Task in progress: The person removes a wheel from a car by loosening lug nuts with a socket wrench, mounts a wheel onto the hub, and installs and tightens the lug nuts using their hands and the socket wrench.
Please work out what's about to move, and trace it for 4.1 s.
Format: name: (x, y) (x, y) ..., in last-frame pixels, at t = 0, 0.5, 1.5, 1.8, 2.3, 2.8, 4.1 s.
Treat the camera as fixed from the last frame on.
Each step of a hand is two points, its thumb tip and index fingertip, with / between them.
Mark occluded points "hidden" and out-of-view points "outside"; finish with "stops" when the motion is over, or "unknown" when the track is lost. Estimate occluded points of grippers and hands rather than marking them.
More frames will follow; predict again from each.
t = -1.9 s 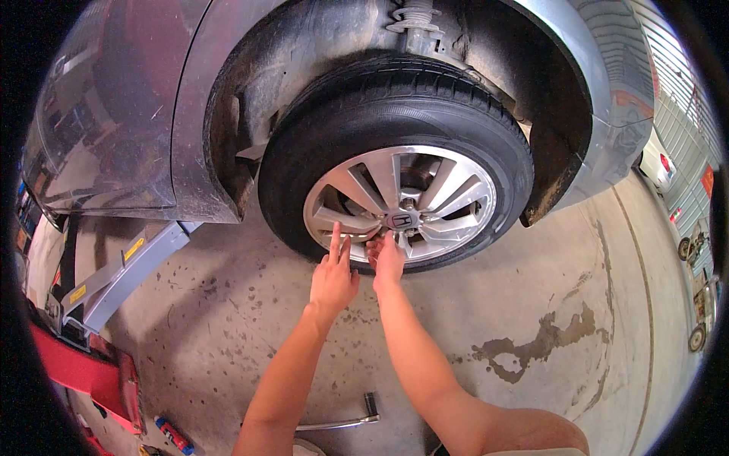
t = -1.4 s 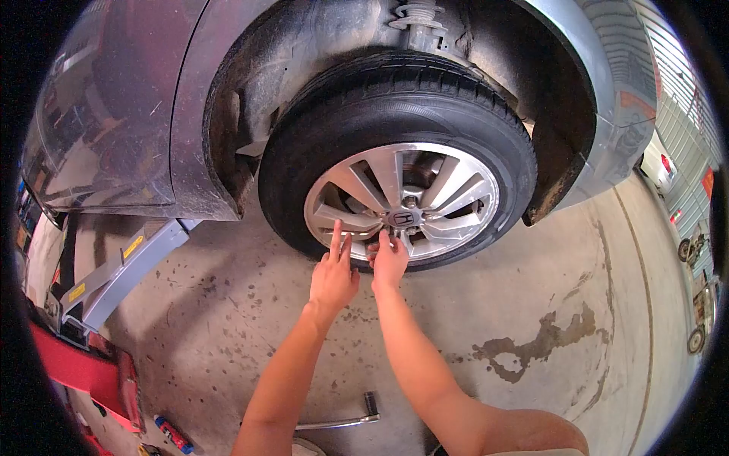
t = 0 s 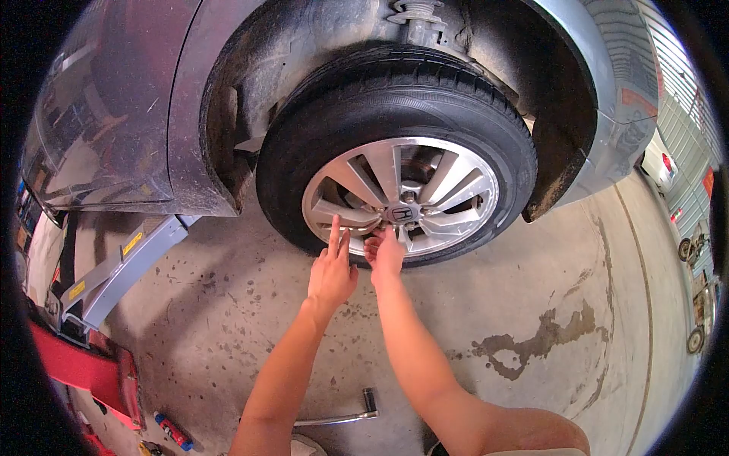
chrome extension handle with black grip: (304, 423) (304, 423) (304, 423) (304, 423) (304, 423) (304, 423) (289, 419)
left hand: (351, 269)/(344, 232) (351, 269)/(344, 232) (352, 270)/(344, 232) (351, 271)/(344, 233) (351, 269)/(344, 230) (349, 270)/(343, 231) (359, 418)/(355, 411)
right hand: (390, 224)/(377, 232) (392, 223)/(379, 230) (391, 224)/(383, 233) (388, 222)/(380, 229) (390, 227)/(381, 230) (391, 228)/(383, 231) (368, 268)/(370, 272)

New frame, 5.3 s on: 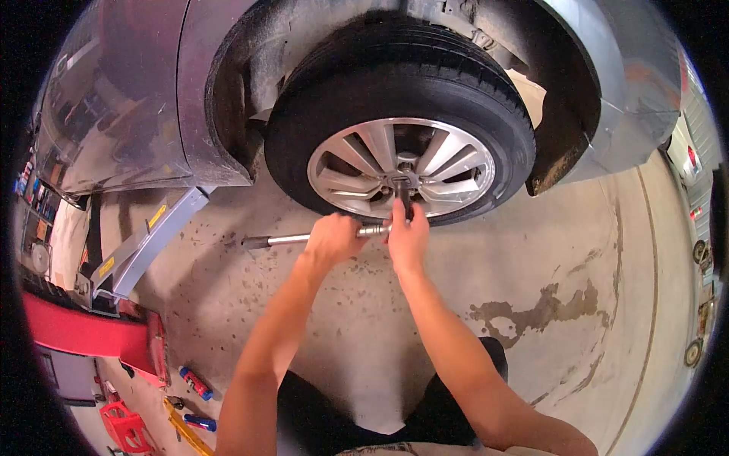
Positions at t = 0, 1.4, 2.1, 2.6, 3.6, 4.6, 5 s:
chrome socket wrench with black socket: (374, 230) (371, 199) (367, 202) (372, 197) (381, 211) (376, 216) (367, 215)
chrome extension handle with black grip: (294, 238) (258, 177) (247, 192) (263, 179) (319, 229) (299, 247) (289, 294)
left hand: (363, 238)/(353, 236) (290, 176)/(289, 171) (307, 189)/(295, 183) (317, 173)/(311, 163) (380, 220)/(364, 215) (321, 238)/(319, 233) (323, 294)/(318, 291)
right hand: (396, 201)/(394, 209) (400, 175)/(398, 181) (404, 173)/(398, 182) (402, 175)/(398, 182) (401, 174)/(410, 186) (397, 178)/(403, 191) (396, 179)/(403, 188)

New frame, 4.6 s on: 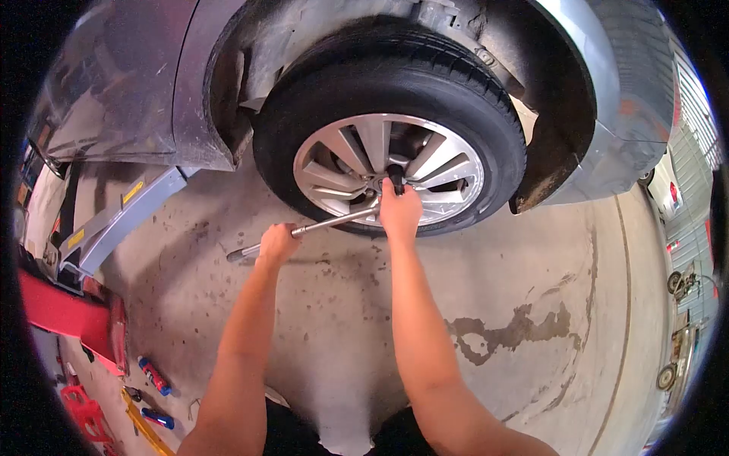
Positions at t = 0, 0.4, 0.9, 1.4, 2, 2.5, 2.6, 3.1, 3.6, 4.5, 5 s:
chrome socket wrench with black socket: (362, 213) (360, 211) (357, 205) (359, 207) (358, 197) (357, 204) (356, 187) (362, 212) (340, 238) (341, 229) (341, 226)
chrome extension handle with black grip: (276, 241) (259, 291) (262, 300) stops
left hand: (298, 235)/(296, 231) (293, 296)/(288, 293) (298, 197)/(317, 196) (311, 205)/(325, 208) (290, 175)/(299, 177) (301, 195)/(312, 194) (295, 151)/(301, 154) (313, 211)/(332, 219) (292, 232)/(306, 235) (301, 223)/(317, 226) (312, 224)/(323, 223)
right hand: (386, 179)/(389, 194) (384, 181)/(390, 192) (387, 178)/(386, 188) (385, 177)/(389, 190) (392, 174)/(383, 185) (388, 174)/(385, 185) (402, 173)/(388, 178) (390, 181)/(383, 195) (365, 213)/(362, 226) (362, 201)/(367, 215) (360, 200)/(358, 210)

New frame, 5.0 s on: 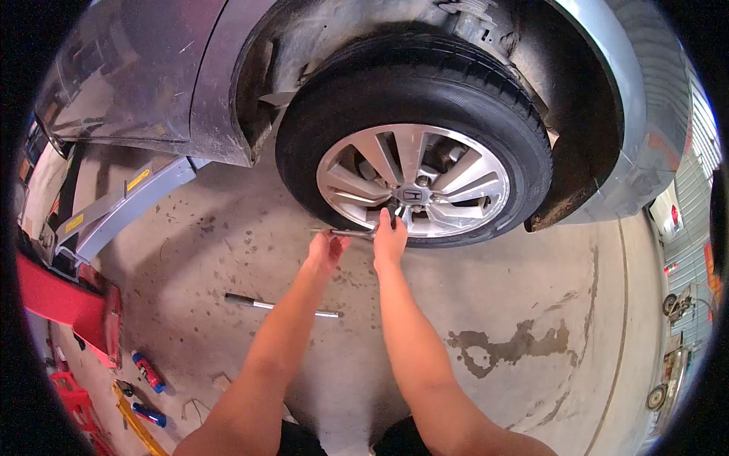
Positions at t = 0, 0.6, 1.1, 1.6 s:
left hand: (327, 229)/(339, 229) (321, 202)/(326, 204) (323, 222)/(327, 226) (323, 218)/(328, 223)

